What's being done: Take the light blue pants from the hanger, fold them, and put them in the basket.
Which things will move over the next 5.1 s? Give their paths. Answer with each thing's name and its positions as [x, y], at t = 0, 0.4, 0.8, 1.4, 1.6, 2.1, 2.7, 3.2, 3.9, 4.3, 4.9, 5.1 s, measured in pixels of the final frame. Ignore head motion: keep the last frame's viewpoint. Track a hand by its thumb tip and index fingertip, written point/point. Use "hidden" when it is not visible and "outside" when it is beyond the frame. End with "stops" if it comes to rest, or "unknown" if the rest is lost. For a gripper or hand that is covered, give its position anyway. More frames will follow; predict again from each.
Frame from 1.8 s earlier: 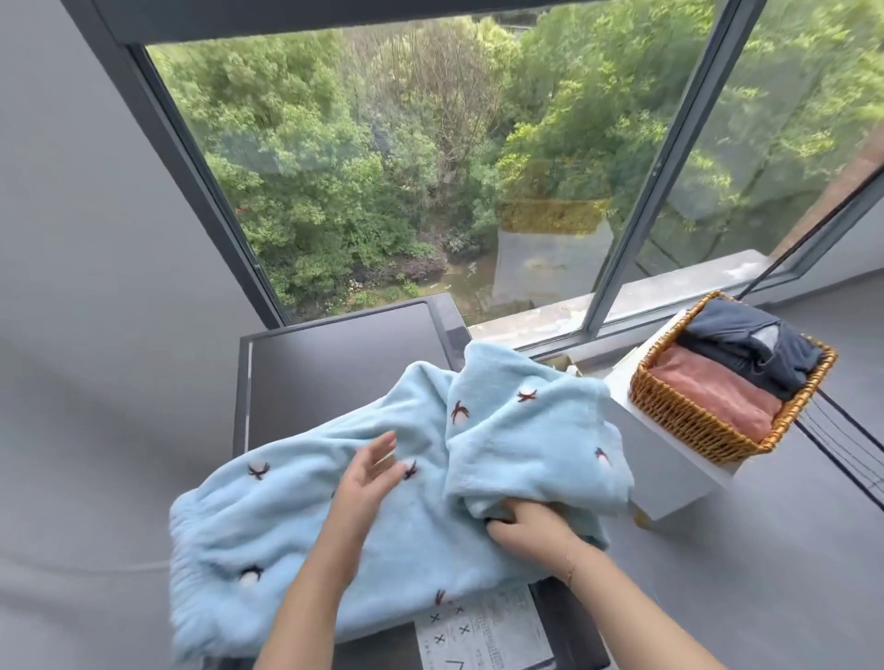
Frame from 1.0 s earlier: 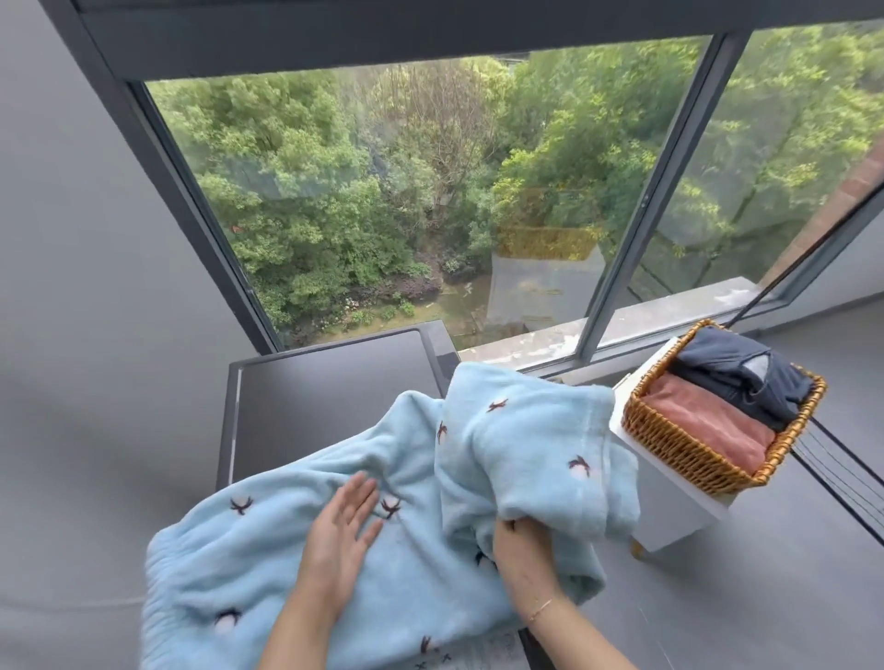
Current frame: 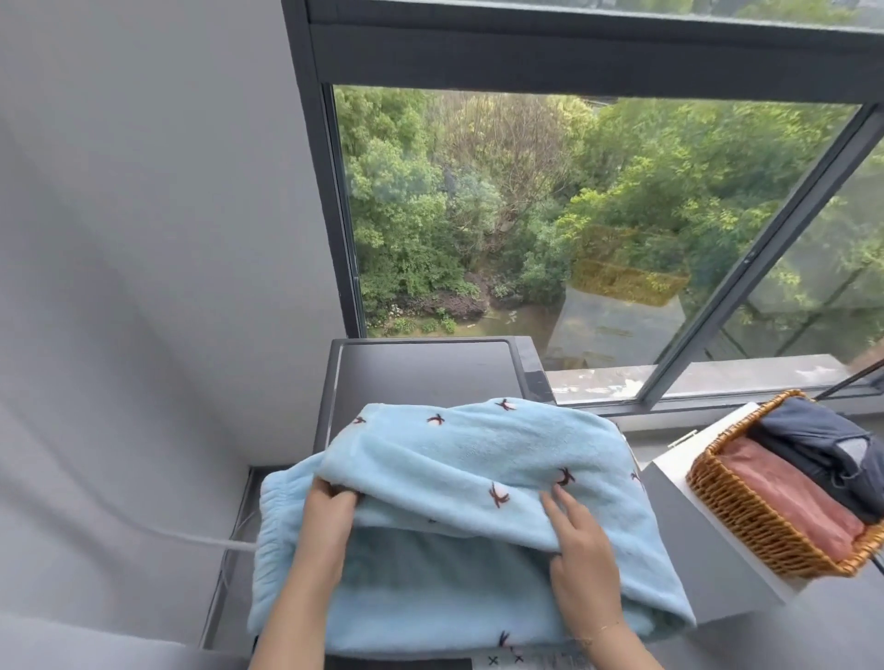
light blue fleece pants: [470, 525] [472, 533] [483, 525] [512, 522] [487, 530] [514, 535] [465, 542] [467, 535] [498, 532] [550, 514] [487, 509] [464, 519]
left hand: [361, 483]/[365, 449] [389, 478]/[402, 496] [431, 403]/[450, 412] [406, 484]/[410, 415] [398, 542]/[342, 490] [368, 459]/[336, 405] [282, 519]/[285, 463] [506, 529]/[495, 485] [541, 511]/[504, 463] [549, 477]/[543, 455] [406, 463]/[455, 461] [423, 478]/[431, 477]
right hand: [570, 567]/[544, 494] [591, 552]/[573, 472] [510, 577]/[488, 551] [702, 545]/[681, 530] [675, 566]/[646, 549] [703, 541]/[690, 542] [615, 581]/[605, 605] [682, 548]/[684, 577] [653, 532]/[623, 533] unknown

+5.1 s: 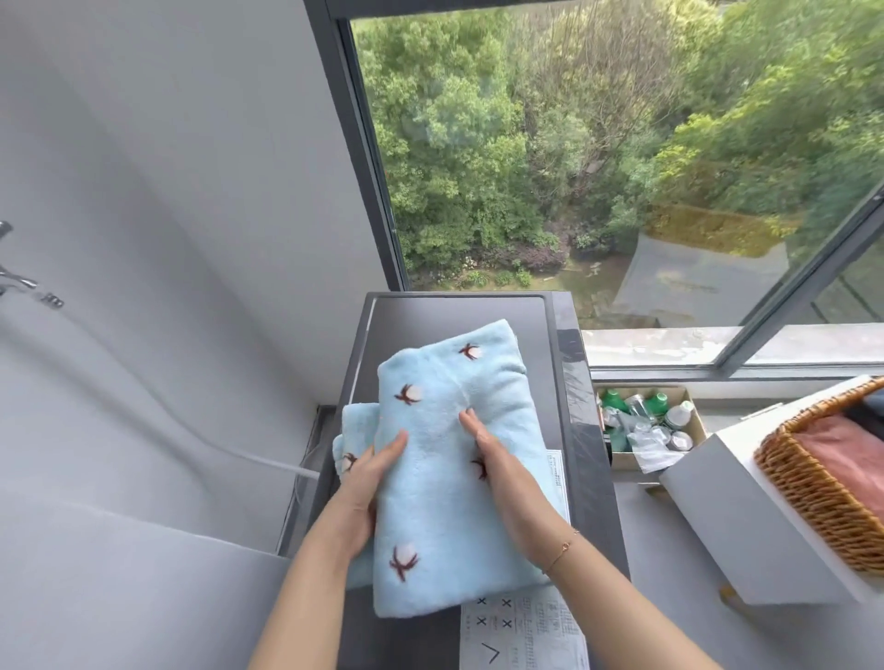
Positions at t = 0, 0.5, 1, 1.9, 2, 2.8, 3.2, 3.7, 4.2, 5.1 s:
light blue fleece pants: [449, 470] [415, 465] [397, 465] [416, 477] [419, 475] [411, 487] [418, 503] [414, 497] [416, 497] [460, 518]
left hand: [411, 428]/[426, 428] [360, 448]/[353, 443] [330, 449]/[338, 442] [402, 395]/[398, 357] [420, 391]/[412, 353] [410, 370]/[379, 397] [379, 377]/[371, 378] [422, 439]/[417, 406] [360, 479]/[293, 462] [364, 434]/[402, 465]
right hand: [464, 423]/[455, 408] [432, 465]/[437, 418] [436, 456]/[445, 408] [485, 412]/[493, 379] [462, 394]/[474, 345] [435, 373]/[456, 407] [453, 400]/[479, 407] [511, 422]/[522, 438] [463, 415]/[470, 424] [527, 471]/[521, 484]

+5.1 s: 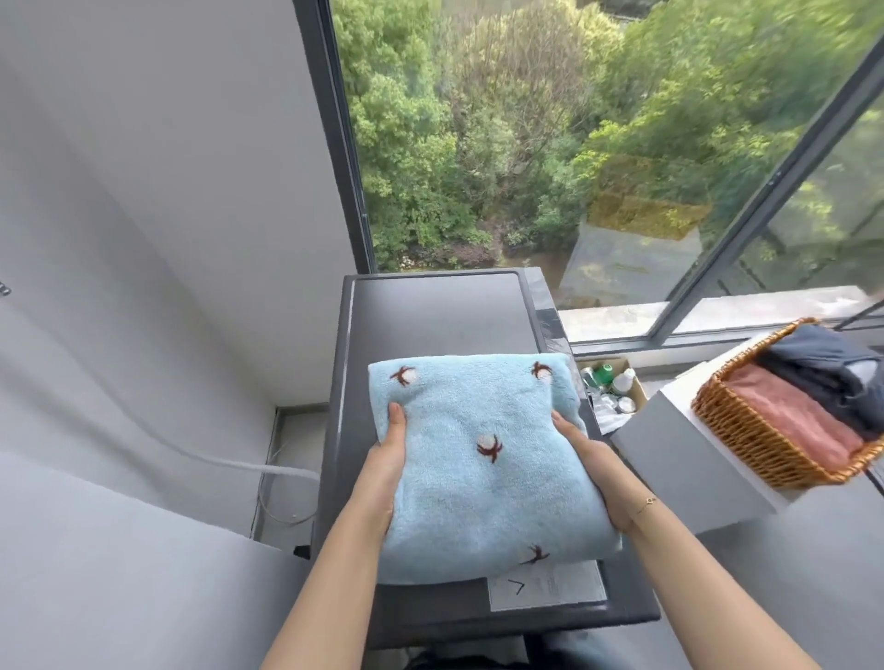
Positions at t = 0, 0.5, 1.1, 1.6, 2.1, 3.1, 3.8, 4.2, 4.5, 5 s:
light blue fleece pants: [486, 467] [652, 467] outside [849, 394] [819, 411] [801, 423] [789, 428] [801, 416] [795, 421] [785, 420]
left hand: [395, 393]/[417, 430] [586, 382]/[587, 401] [838, 415]/[776, 434] [812, 370]/[797, 380] [785, 399]/[769, 407] [839, 397]/[816, 384] [823, 403]/[804, 392] [774, 388]/[750, 370] [780, 406]/[737, 384] [761, 411]/[747, 388]
right hand: [546, 415]/[534, 433] [756, 427]/[731, 427] outside outside/[880, 348] [851, 353]/[836, 360] [849, 389]/[847, 395] [835, 394]/[830, 408] [846, 422]/[852, 449] [807, 440]/[838, 457] [782, 455]/[840, 458]

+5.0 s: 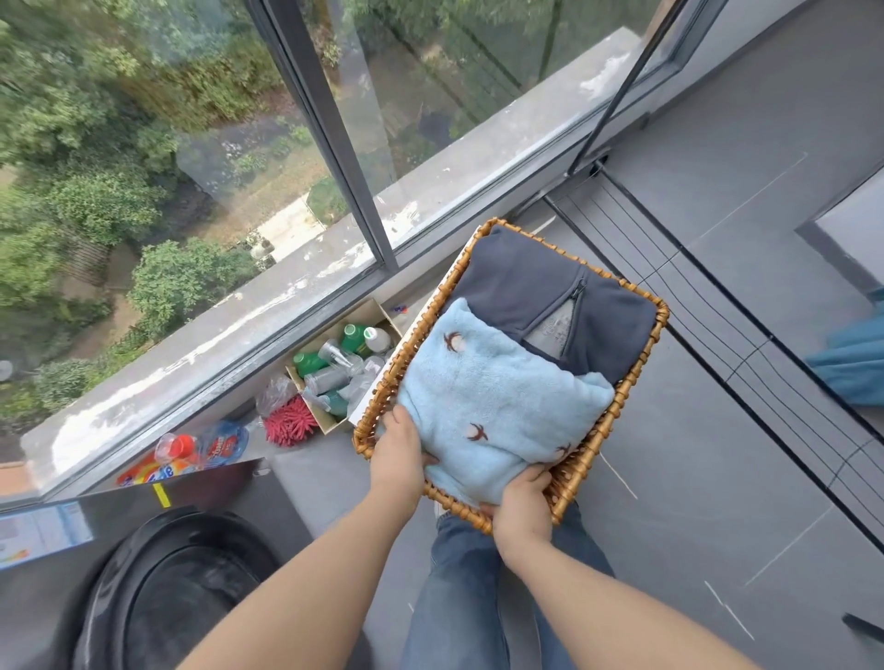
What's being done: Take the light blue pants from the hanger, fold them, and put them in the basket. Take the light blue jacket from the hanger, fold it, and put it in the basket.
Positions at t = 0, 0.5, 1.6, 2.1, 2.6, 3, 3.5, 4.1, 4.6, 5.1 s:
light blue fleece pants: [490, 407] [494, 423] [492, 429] [474, 436] [491, 429] [495, 410] [495, 410] [495, 410] hidden hidden
left hand: [428, 457]/[405, 422] [503, 372]/[515, 333] [497, 357]/[491, 331] [509, 396]/[504, 374] [494, 409]/[497, 369] [608, 506]/[596, 472] outside unknown
right hand: [475, 500]/[548, 463] [568, 422]/[586, 371] [517, 416]/[526, 378] [516, 409]/[532, 381] [534, 425]/[539, 384] [743, 480]/[713, 479] outside unknown

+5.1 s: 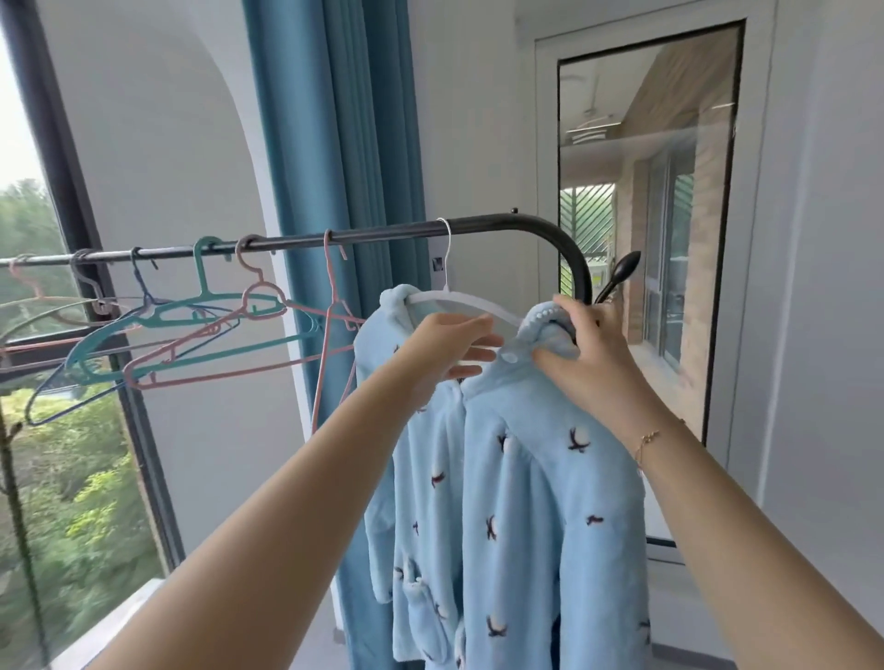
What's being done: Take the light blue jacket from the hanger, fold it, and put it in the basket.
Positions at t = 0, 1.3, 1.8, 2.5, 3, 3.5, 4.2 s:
light blue fleece jacket: [497, 483] [462, 542] [467, 545] [471, 548] [469, 553] [488, 558] [483, 555]
white clothes hanger: [453, 298] [445, 316] [444, 322] [455, 331] [456, 326] [464, 332] [491, 316]
left hand: [494, 320]/[500, 331] [475, 353]/[475, 359] [506, 357]/[504, 397] [514, 356]/[520, 386] [513, 351]/[518, 386] [504, 350]/[506, 373] [617, 380]/[582, 388]
right hand: [531, 349]/[541, 309] [477, 492]/[499, 430] [508, 477]/[545, 487] [543, 509]/[572, 523] [508, 526]/[563, 527] [537, 520]/[559, 544] [584, 530]/[609, 564]

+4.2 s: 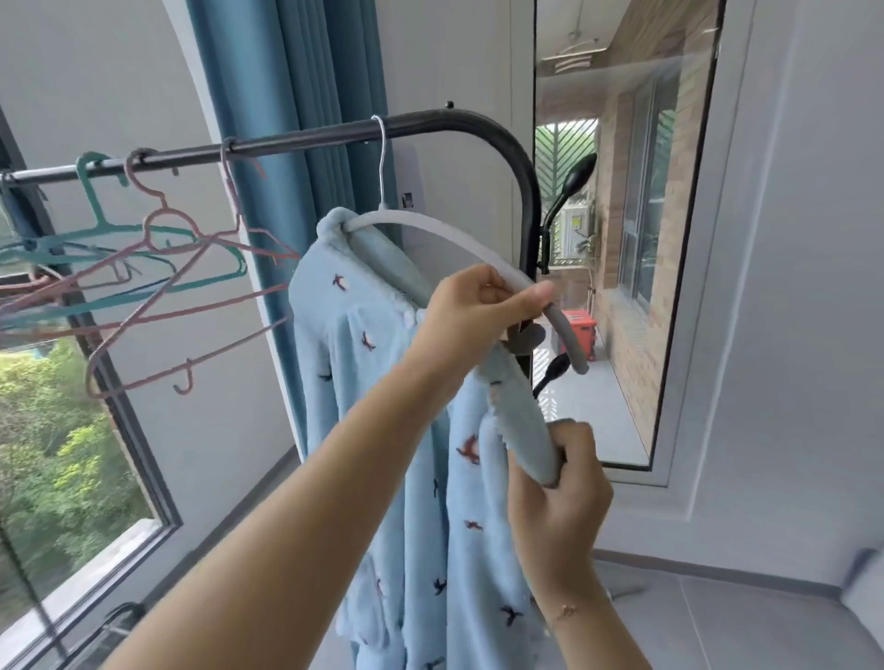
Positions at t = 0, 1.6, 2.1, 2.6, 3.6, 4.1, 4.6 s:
light blue fleece jacket: [435, 470] [202, 665] outside hidden hidden hidden hidden
white clothes hanger: [428, 227] [313, 278] hidden hidden hidden hidden hidden
left hand: [551, 288]/[522, 303] [139, 649]/[119, 646] unknown
right hand: [518, 435]/[535, 460] [174, 495]/[157, 501] unknown

